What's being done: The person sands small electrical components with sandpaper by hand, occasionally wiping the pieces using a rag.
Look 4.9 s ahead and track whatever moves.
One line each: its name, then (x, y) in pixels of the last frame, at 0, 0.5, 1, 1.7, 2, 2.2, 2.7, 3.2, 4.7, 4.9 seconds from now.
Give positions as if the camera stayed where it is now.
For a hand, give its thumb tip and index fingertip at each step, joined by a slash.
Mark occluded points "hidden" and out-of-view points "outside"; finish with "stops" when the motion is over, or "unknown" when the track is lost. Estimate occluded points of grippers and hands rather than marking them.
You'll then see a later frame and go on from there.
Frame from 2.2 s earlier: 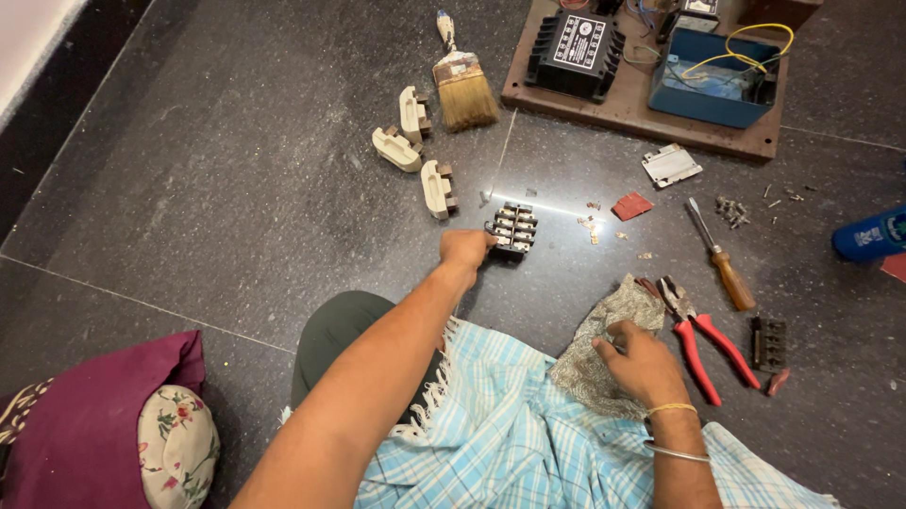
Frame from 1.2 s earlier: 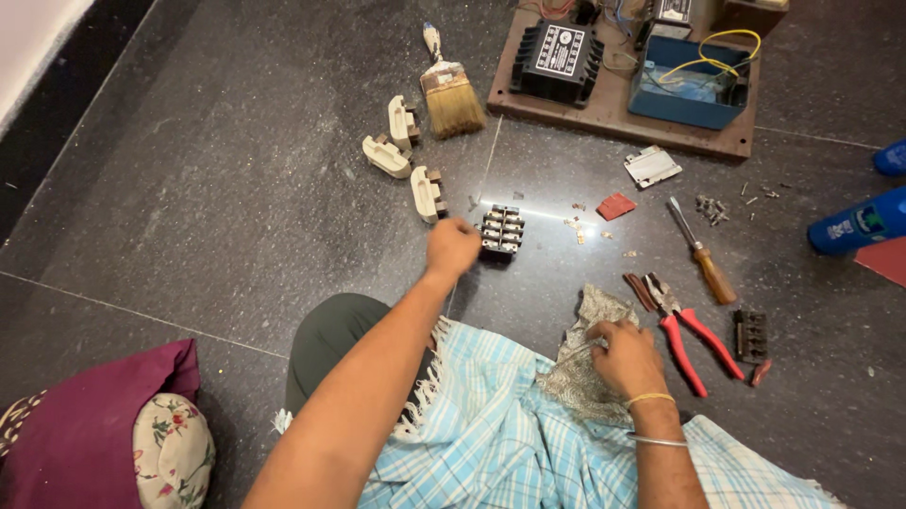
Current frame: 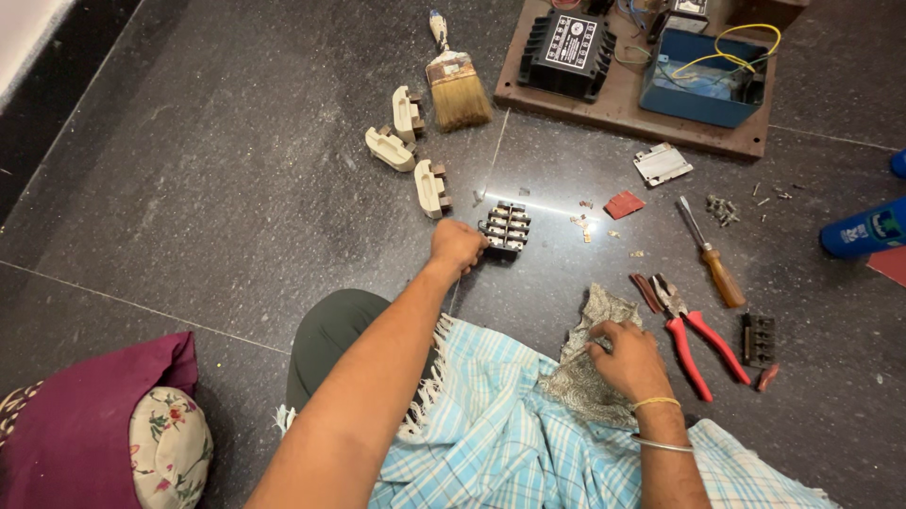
grey patterned rag: (587, 359) (591, 356) (604, 359) (609, 383) stops
folded red sandpaper strip: (646, 293) (646, 293) (646, 293) (635, 274) (645, 268) (629, 262) (621, 265) (614, 258) (596, 261) (595, 260)
left hand: (487, 240)/(483, 245) (488, 247)/(482, 240) (563, 363)/(573, 346) (590, 299)/(585, 294) (602, 286)/(602, 279) (615, 279)/(614, 264) (609, 283)/(606, 275) (602, 271)/(610, 258) (588, 275)/(586, 277) (592, 277)/(590, 275)
right hand: (590, 348)/(594, 338) (595, 359)/(592, 348) (636, 344)/(635, 337) (634, 290)/(641, 274) (652, 270)/(646, 273) (645, 272)/(633, 263) (627, 275)/(629, 274) (646, 268)/(626, 272) (657, 254)/(652, 250) (651, 262)/(652, 262)

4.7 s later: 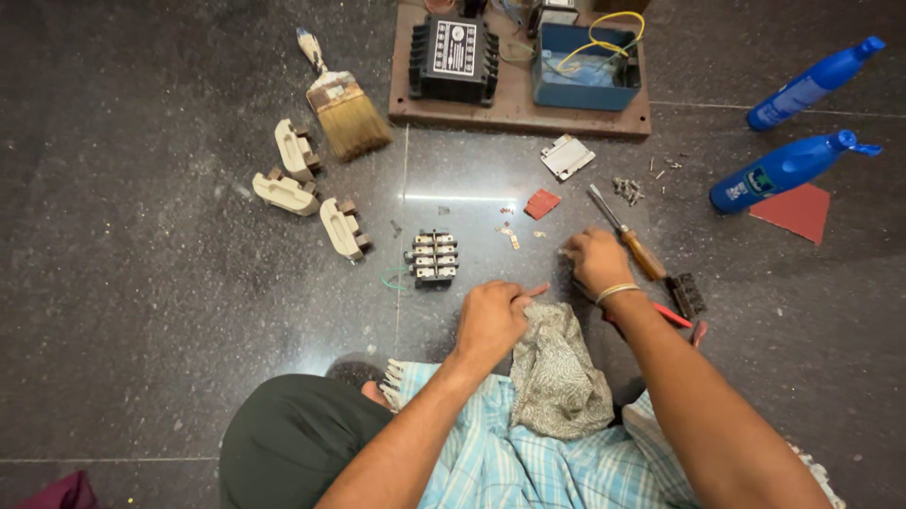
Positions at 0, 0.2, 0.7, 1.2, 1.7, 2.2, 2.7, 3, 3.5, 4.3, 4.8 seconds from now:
folded red sandpaper strip: (532, 294) (531, 294) (589, 357) (662, 415) (765, 437) (647, 324) (631, 310) (624, 316) (606, 334) (591, 327) (593, 336)
small metal contact piece: (563, 252) (571, 262) (593, 360) (670, 429) (734, 495) (630, 350) (607, 320) (590, 315) (607, 329) (600, 330) (593, 333)
left hand: (523, 299)/(521, 301) (527, 302)/(525, 300) (589, 374)/(584, 356) (662, 418)/(659, 398) (722, 458)/(701, 449) (616, 339)/(613, 338) (590, 312)/(586, 315) (575, 308)/(571, 309) (592, 323)/(596, 316) (587, 325)/(594, 324) (583, 321)/(585, 320)
right hand: (575, 253)/(570, 249) (572, 263)/(572, 262) (589, 350)/(595, 347) (653, 392)/(654, 385) (745, 424)/(795, 398) (640, 327)/(625, 313) (617, 317)/(615, 316) (633, 318)/(608, 319) (607, 327)/(594, 341) (592, 323)/(589, 319) (574, 342)/(571, 343)

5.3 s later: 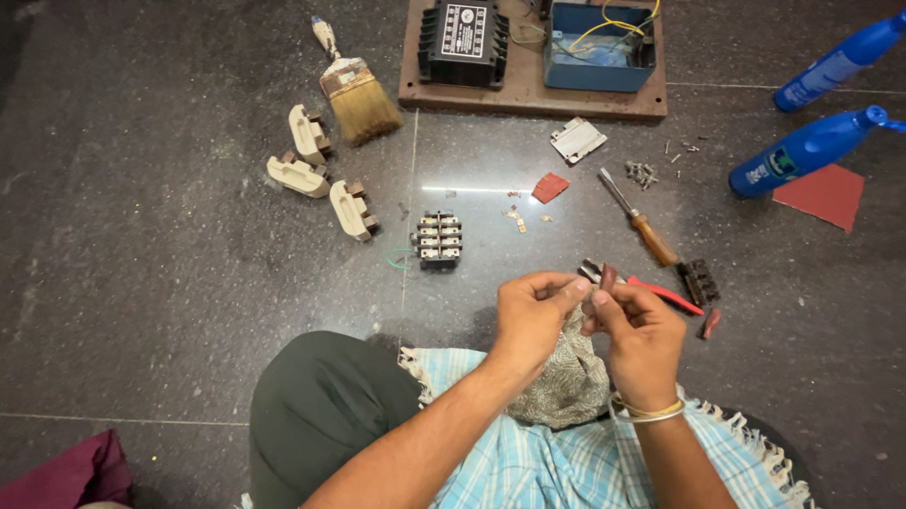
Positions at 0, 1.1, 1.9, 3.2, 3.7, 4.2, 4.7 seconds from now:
folded red sandpaper strip: (607, 281) (602, 280) (595, 288) (589, 293) (598, 299) (605, 292) (606, 293)
small metal contact piece: (592, 287) (595, 288) (586, 291) (585, 298) (592, 301) (600, 303) (601, 302)
left hand: (584, 284)/(587, 281) (587, 288)/(594, 289) (584, 297)/(591, 298) (580, 294)/(578, 303) (584, 297)/(593, 291) (594, 304)/(600, 296) (595, 305)/(603, 296)
right hand: (600, 298)/(597, 292) (601, 296)/(608, 266) (598, 305)/(600, 281) (586, 322)/(589, 286) (603, 321)/(598, 304) (614, 303)/(609, 288) (618, 307)/(621, 289)

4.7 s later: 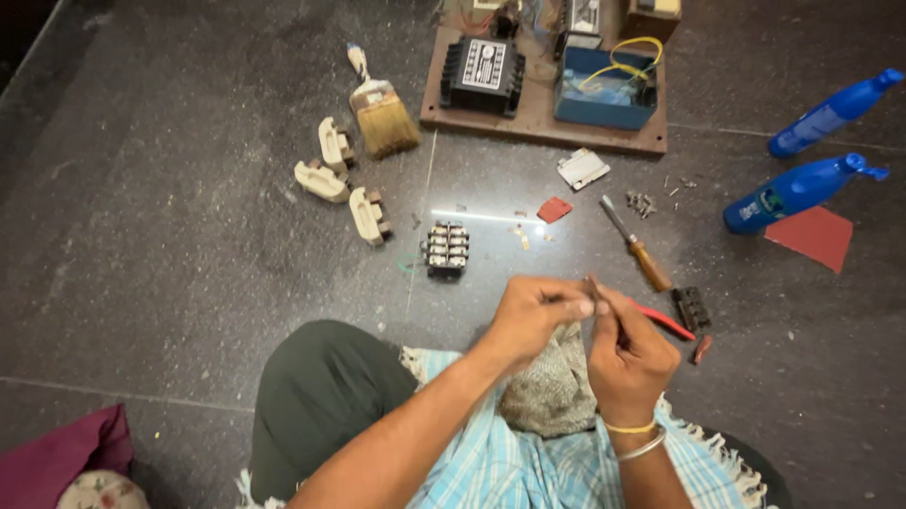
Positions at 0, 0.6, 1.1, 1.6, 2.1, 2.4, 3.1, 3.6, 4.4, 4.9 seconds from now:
folded red sandpaper strip: (595, 291) (590, 296) (626, 304) (585, 302) (584, 303) (581, 291) (580, 303) (580, 301) (613, 310) (576, 309)
small metal contact piece: (592, 304) (583, 299) (594, 297) (577, 296) (578, 306) (580, 307) (574, 306) (573, 301) (581, 296) (571, 298)
left hand: (585, 306)/(594, 298) (576, 300)/(587, 293) (578, 301)/(587, 301) (577, 302)/(577, 309) (578, 303)/(579, 310) (576, 311)/(577, 316) (574, 306)/(579, 312) (574, 303)/(576, 307) (568, 297)/(573, 297) (567, 301)/(572, 305)
right hand: (605, 305)/(608, 287) (605, 318)/(592, 289) (641, 320)/(643, 302) (591, 317)/(591, 303) (593, 316)/(592, 302) (590, 311)/(587, 290) (585, 320)/(586, 300) (587, 322)/(581, 296) (623, 326)/(621, 314) (582, 320)/(582, 306)

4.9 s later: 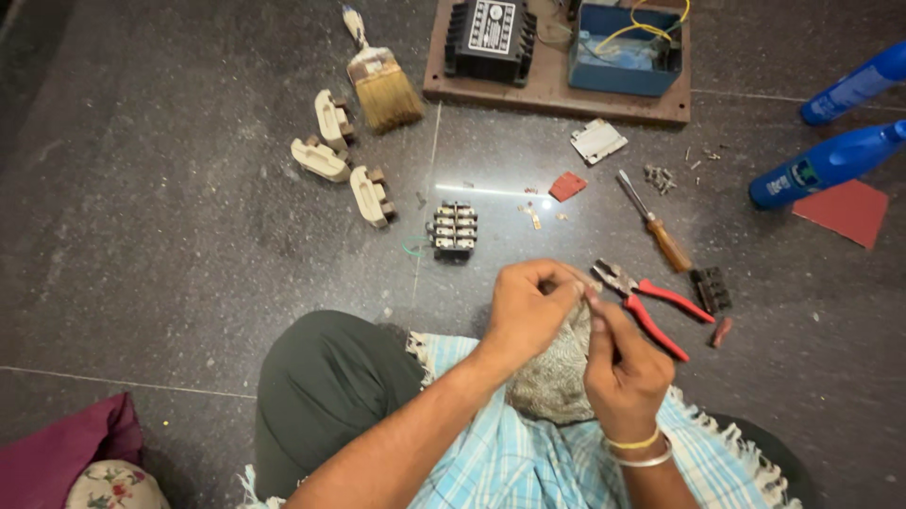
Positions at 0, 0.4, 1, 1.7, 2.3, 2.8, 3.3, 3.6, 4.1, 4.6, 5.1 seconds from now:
folded red sandpaper strip: (592, 300) (600, 277) (639, 270) (620, 288) (616, 291) (618, 291) (614, 281) (609, 285) (607, 277) (622, 270) (614, 279)
small metal contact piece: (586, 287) (591, 294) (604, 294) (607, 292) (605, 295) (601, 294) (604, 293) (601, 285) stops
left hand: (582, 290)/(587, 294) (583, 295)/(586, 298) (588, 296)/(591, 295) (591, 286)/(594, 293) (602, 286)/(612, 292) (595, 281)/(604, 272) (597, 286)/(604, 278) (592, 279)/(600, 275) (593, 284)/(597, 279) (593, 288)/(593, 282) (590, 292)/(592, 287)
right hand: (599, 311)/(599, 297) (605, 305)/(601, 282) (653, 283)/(636, 266) (625, 304)/(605, 300) (619, 306)/(613, 307) (624, 311)/(627, 297) (619, 300)/(622, 292) (611, 305)/(616, 291) (603, 295)/(615, 284) (624, 286)/(628, 274) (607, 299)/(616, 288)

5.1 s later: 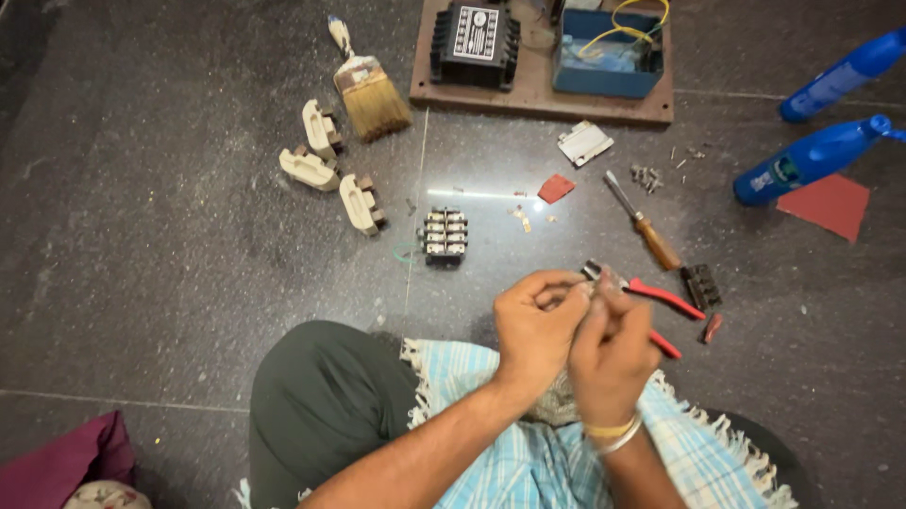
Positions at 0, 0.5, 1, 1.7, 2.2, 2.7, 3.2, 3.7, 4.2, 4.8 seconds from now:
folded red sandpaper strip: (604, 283) (594, 295) (604, 302) (600, 296) (718, 277) (673, 272) (658, 260) (671, 261) (596, 304) (594, 290)
small metal contact piece: (592, 288) (587, 290) (591, 293) (591, 297) (590, 246) (589, 214) (595, 213) (657, 266) (615, 327) (602, 303)
left hand: (582, 296)/(584, 291) (582, 295)/(585, 289) (582, 290)/(584, 283) (586, 298)/(588, 293) (520, 253)/(522, 245) (574, 224)/(574, 220) (590, 217)/(586, 216) (640, 269)/(638, 274) (602, 333)/(609, 329) (589, 303)/(593, 301)
right hand: (598, 303)/(607, 292) (589, 313)/(599, 300) (602, 321)/(610, 312) (593, 309)/(604, 300) (715, 285)/(718, 287) (681, 269)/(678, 266) (667, 258)/(659, 254) (686, 267)/(675, 253) (629, 314)/(611, 310) (614, 305)/(606, 306)

